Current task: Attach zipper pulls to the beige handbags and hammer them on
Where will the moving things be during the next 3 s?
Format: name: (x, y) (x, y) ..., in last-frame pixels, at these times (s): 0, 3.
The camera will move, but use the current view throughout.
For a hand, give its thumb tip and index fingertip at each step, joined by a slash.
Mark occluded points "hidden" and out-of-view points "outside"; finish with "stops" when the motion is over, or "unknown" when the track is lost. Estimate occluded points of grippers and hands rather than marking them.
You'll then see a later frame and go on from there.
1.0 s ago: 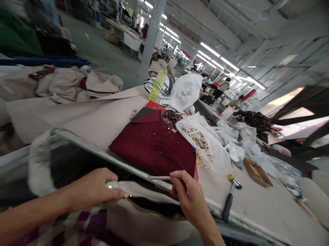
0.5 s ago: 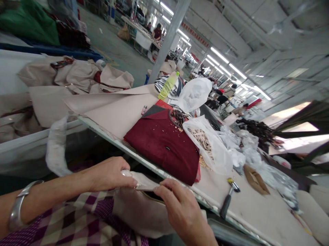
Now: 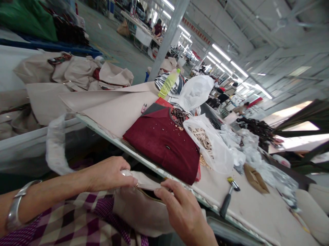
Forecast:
beige handbag: (141, 208) (155, 145)
beige zipper pull strip: (148, 189) (178, 150)
black-handled mallet with yellow tip: (228, 197) (232, 191)
left hand: (136, 182)/(121, 185) (163, 150)/(171, 146)
right hand: (166, 197)/(155, 194) (224, 195)/(224, 188)

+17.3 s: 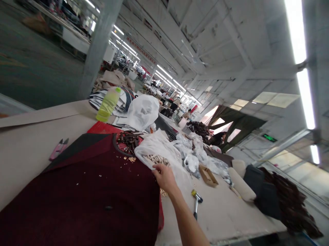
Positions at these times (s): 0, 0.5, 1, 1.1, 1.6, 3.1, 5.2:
beige zipper pull strip: hidden hidden hidden hidden hidden outside (128, 196)
right hand: (153, 172)/(150, 169) (150, 160)/(153, 159) outside outside unknown

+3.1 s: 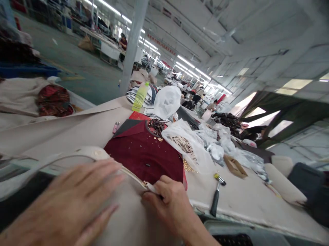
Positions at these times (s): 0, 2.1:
beige handbag: (116, 208) (141, 183)
beige zipper pull strip: (151, 188) (160, 160)
black-handled mallet with yellow tip: (216, 195) (217, 182)
left hand: (118, 194)/(133, 174) (145, 165)/(156, 159)
right hand: (147, 194)/(154, 202) (215, 189)/(216, 182)

